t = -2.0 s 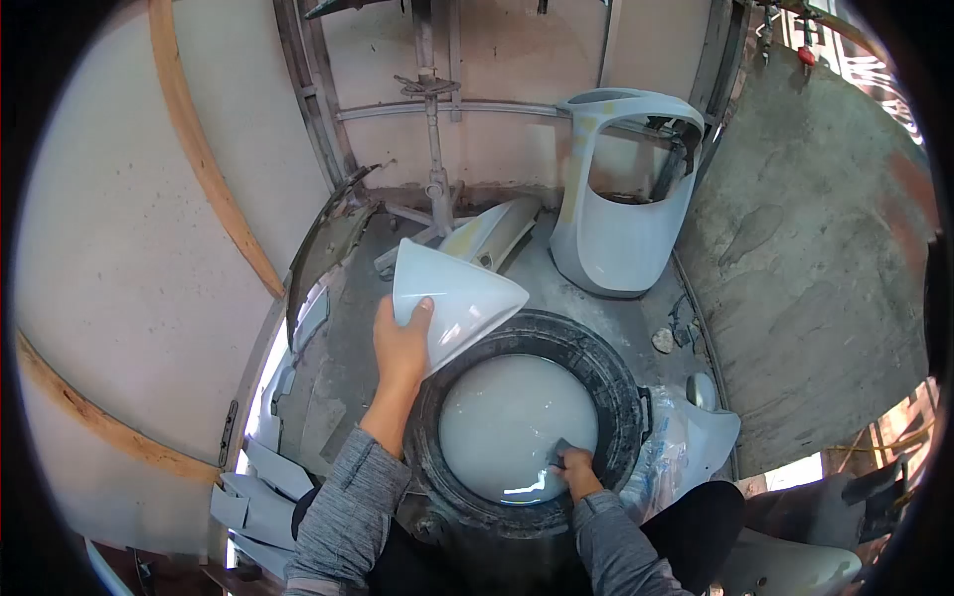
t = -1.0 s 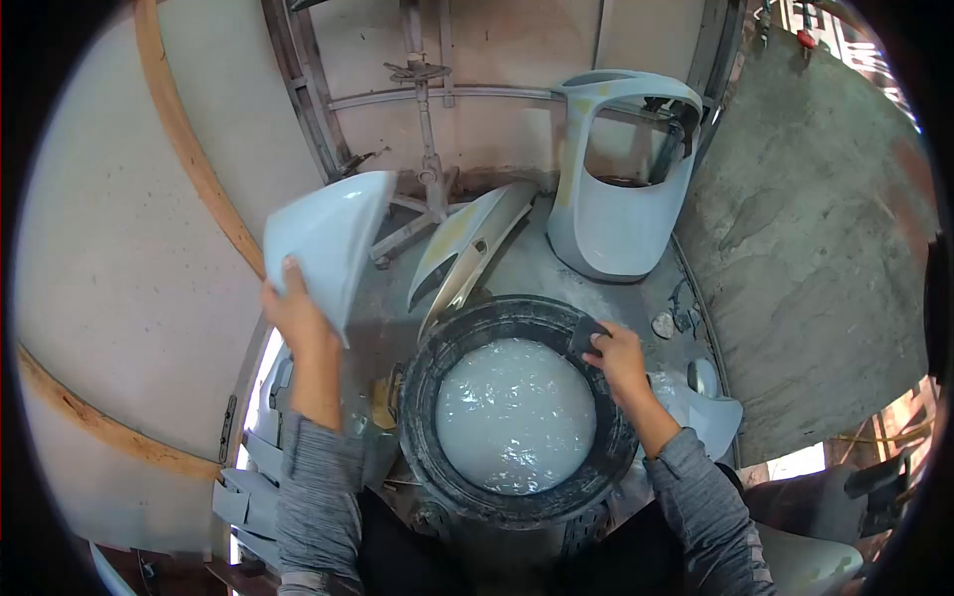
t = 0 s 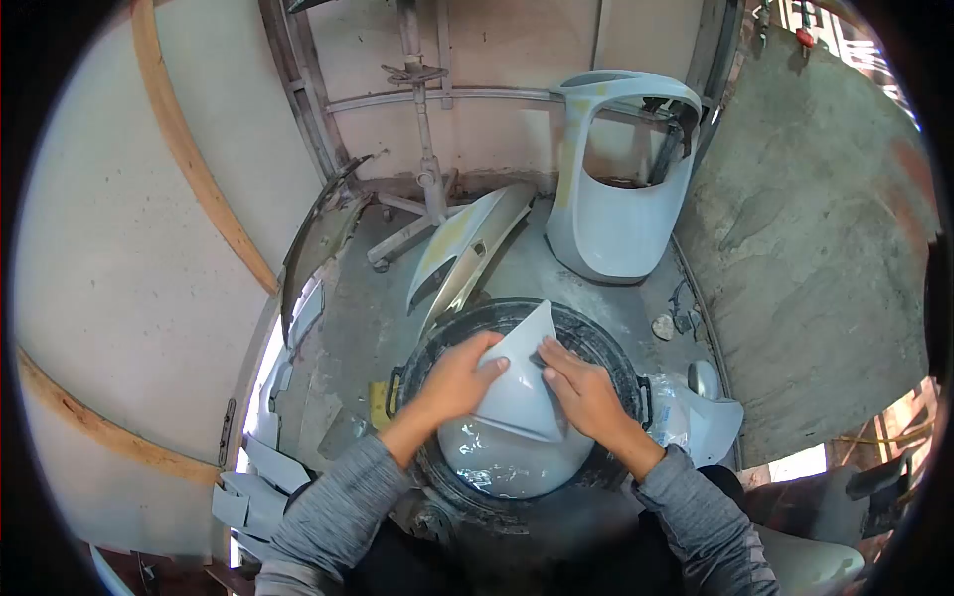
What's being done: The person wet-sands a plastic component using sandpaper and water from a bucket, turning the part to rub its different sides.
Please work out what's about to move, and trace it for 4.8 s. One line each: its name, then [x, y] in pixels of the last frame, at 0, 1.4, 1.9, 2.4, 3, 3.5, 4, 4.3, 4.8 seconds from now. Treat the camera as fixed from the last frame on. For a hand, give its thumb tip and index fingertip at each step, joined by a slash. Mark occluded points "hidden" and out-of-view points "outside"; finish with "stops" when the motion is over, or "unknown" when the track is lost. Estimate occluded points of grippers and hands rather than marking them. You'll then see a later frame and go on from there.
pale gray triangular plastic panel: [520, 380] [534, 345] [536, 350] [503, 358] [541, 345] [536, 346] [536, 345] [532, 344] [528, 346]
small dark sandpaper piece: [546, 356] [531, 369] [526, 368] [571, 341] [515, 371] [518, 380] [531, 363] [549, 352] [578, 334]
left hand: [506, 362]/[502, 342] [504, 349]/[503, 338] [520, 380]/[512, 355] [479, 349]/[472, 335] [539, 399]/[540, 356] [538, 396]/[534, 357] [538, 396]/[535, 356] [532, 394]/[531, 352] [527, 393]/[525, 352]
right hand: [551, 373]/[545, 349] [537, 391]/[533, 361] [536, 383]/[532, 356] [577, 342]/[572, 331] [537, 379]/[526, 352] [533, 392]/[522, 369] [546, 385]/[541, 356] [538, 385]/[530, 359] [586, 351]/[581, 329]

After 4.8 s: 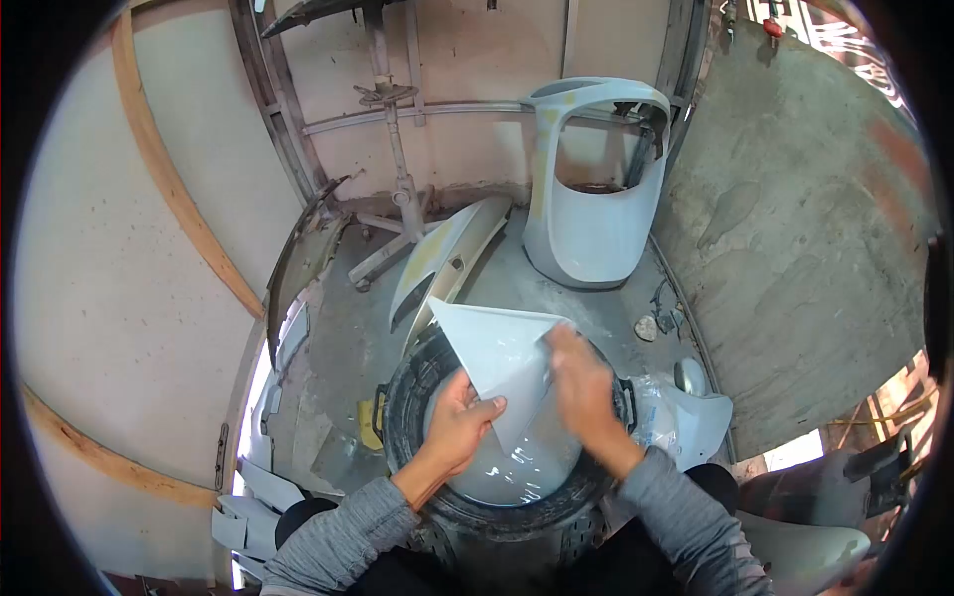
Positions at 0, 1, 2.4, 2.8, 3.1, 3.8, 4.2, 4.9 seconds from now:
pale gray triangular plastic panel: [502, 358] [499, 351] [517, 350] [504, 371] [506, 383] [482, 342] [486, 356] [497, 345]
small dark sandpaper piece: [552, 343] [524, 354] [503, 390] [539, 380] [561, 373] [559, 364] [520, 363] [505, 375]
left hand: [504, 403]/[500, 364] [512, 407]/[505, 359] [512, 418]/[515, 369] [463, 387]/[482, 352] [467, 374]/[472, 338] [475, 365]/[467, 356] [477, 373]/[473, 363] [465, 366]/[471, 365]
right hand: [559, 359]/[554, 338] [529, 374]/[520, 346] [518, 408]/[507, 374] [550, 360]/[548, 337] [532, 385]/[527, 370] [554, 376]/[553, 354] [534, 388]/[518, 359] [518, 409]/[496, 385]

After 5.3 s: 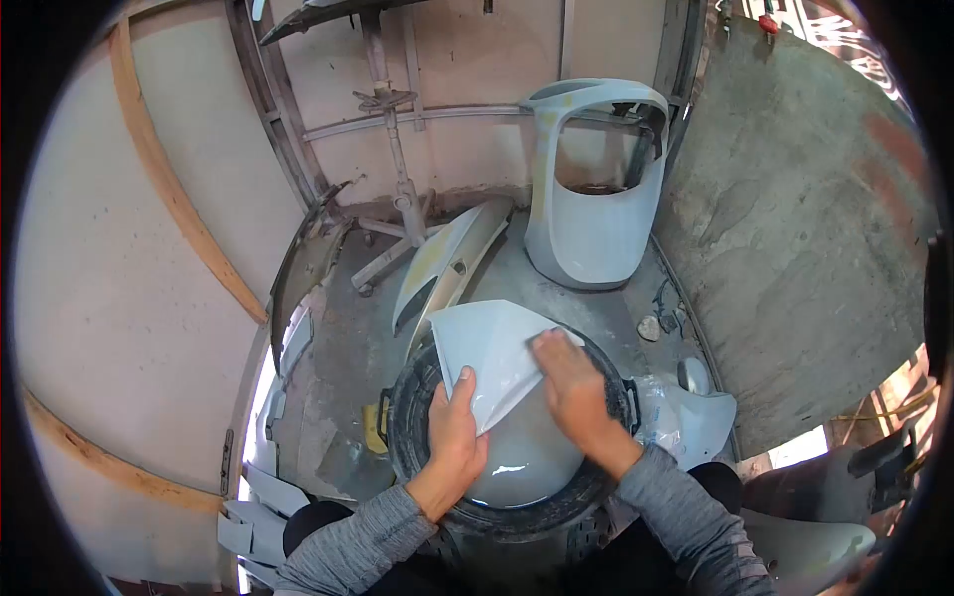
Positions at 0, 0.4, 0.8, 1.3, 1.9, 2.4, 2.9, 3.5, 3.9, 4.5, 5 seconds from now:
small dark sandpaper piece: [540, 346] [490, 390] [555, 330] [552, 329] [537, 344] [533, 331] [552, 332] [540, 342] [553, 325] [525, 363] [530, 364]
left hand: [463, 368]/[470, 365] [461, 369]/[465, 367] [463, 369]/[466, 364] [458, 372]/[462, 365] [472, 377]/[470, 370] [488, 384]/[486, 377] [472, 387]/[470, 380] [486, 386]/[483, 380] [489, 394]/[484, 388] [452, 371]/[459, 365] [437, 366]/[452, 361]
right hand: [545, 374]/[535, 343] [520, 411]/[497, 386] [558, 354]/[553, 324] [550, 360]/[540, 333] [540, 370]/[534, 342] [546, 359]/[540, 326] [558, 350]/[556, 325] [543, 368]/[540, 338] [546, 359]/[543, 326] [547, 383]/[537, 350] [540, 403]/[527, 370]

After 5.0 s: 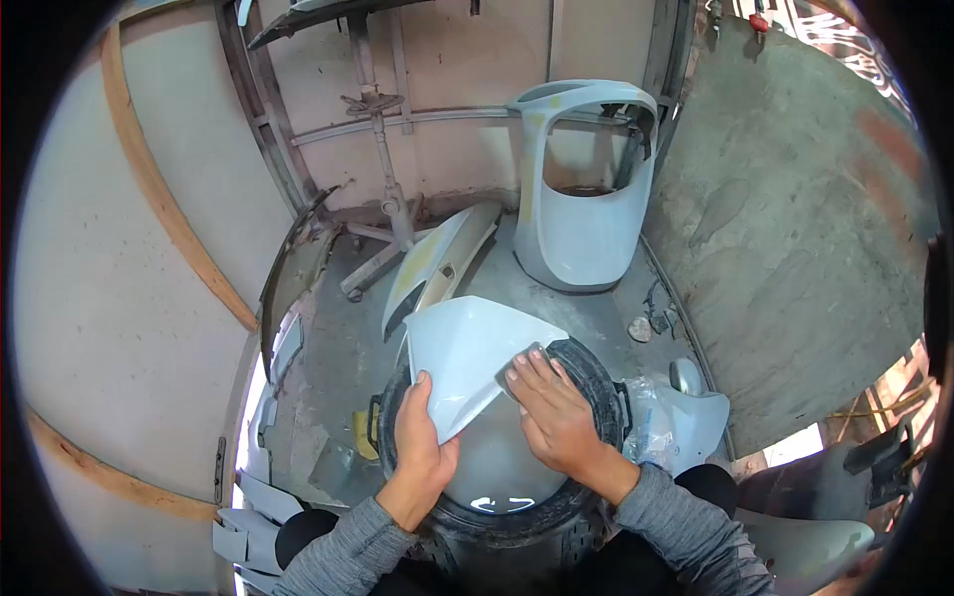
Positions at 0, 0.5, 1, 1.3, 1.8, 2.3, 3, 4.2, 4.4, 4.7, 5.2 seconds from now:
small dark sandpaper piece: [517, 371] [479, 399] [479, 399] [508, 368] [511, 374] [505, 380] [507, 382] [511, 393] [527, 379] [535, 372] [555, 352]
right hand: [528, 410]/[514, 377] [499, 424]/[478, 402] [490, 433]/[467, 416] [513, 405]/[492, 383] [523, 402]/[503, 379] [502, 425]/[490, 405] [517, 411]/[498, 391] [517, 423]/[504, 410] [544, 394]/[529, 381] [552, 392]/[532, 379] [570, 367]/[556, 348]

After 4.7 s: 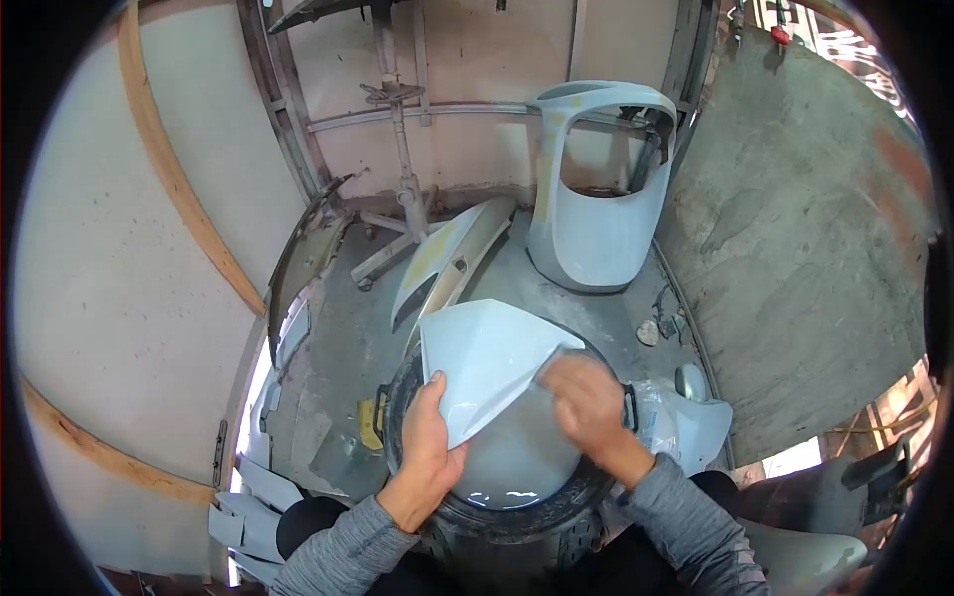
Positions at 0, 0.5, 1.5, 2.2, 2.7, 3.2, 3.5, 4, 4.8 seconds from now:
pale gray triangular plastic panel: [484, 358] [481, 360] [474, 367] [482, 365] [478, 362] [482, 358] [480, 360] [478, 366] [469, 382]
small dark sandpaper piece: [550, 368] [570, 350] [542, 367] [537, 377] [515, 390] [498, 407] [513, 386] [536, 379] [531, 393]
left hand: [436, 370]/[451, 369] [437, 376]/[453, 374] [440, 383]/[453, 383] [442, 380]/[456, 376] [443, 376]/[458, 373] [449, 372]/[462, 367] [451, 373]/[464, 370] [437, 380]/[450, 375] [424, 398]/[440, 392]
right hand: [565, 389]/[547, 375] [583, 365]/[571, 346] [545, 398]/[534, 385] [550, 393]/[538, 383] [533, 405]/[517, 399] [506, 438]/[488, 431] [521, 413]/[510, 398] [547, 400]/[533, 384] [544, 412]/[529, 399]

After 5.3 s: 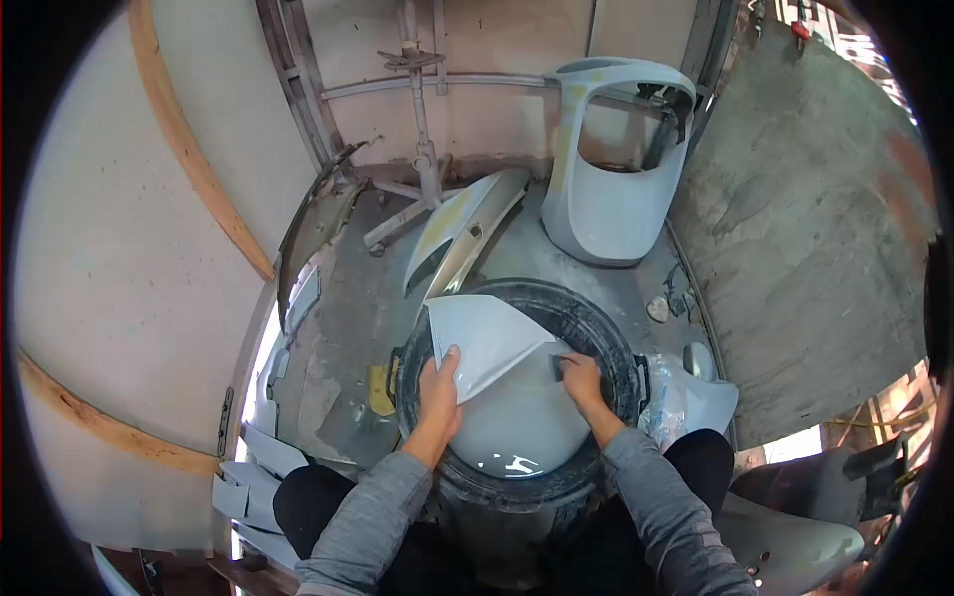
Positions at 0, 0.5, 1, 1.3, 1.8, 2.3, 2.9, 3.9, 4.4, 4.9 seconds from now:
pale gray triangular plastic panel: [479, 338] [478, 367] [512, 383] [520, 349] [519, 333] [507, 368] [519, 371] stops
small dark sandpaper piece: [560, 367] [540, 398] [538, 393] [542, 378] [545, 402] [564, 372] [552, 345] [580, 321] [579, 323] [563, 336]
left hand: [453, 348]/[460, 346] [496, 392]/[489, 390] [504, 391]/[503, 387] [521, 381]/[490, 374] [542, 371]/[508, 360] [502, 366]/[498, 353] [522, 388]/[514, 350] stops
right hand: [567, 358]/[563, 349] [544, 394]/[544, 385] [537, 383]/[532, 383] [540, 367]/[537, 365] [540, 398]/[533, 390] [561, 380]/[555, 370] [563, 364]/[550, 339] [580, 349]/[570, 322] [588, 341]/[579, 321] [576, 359]/[565, 335]

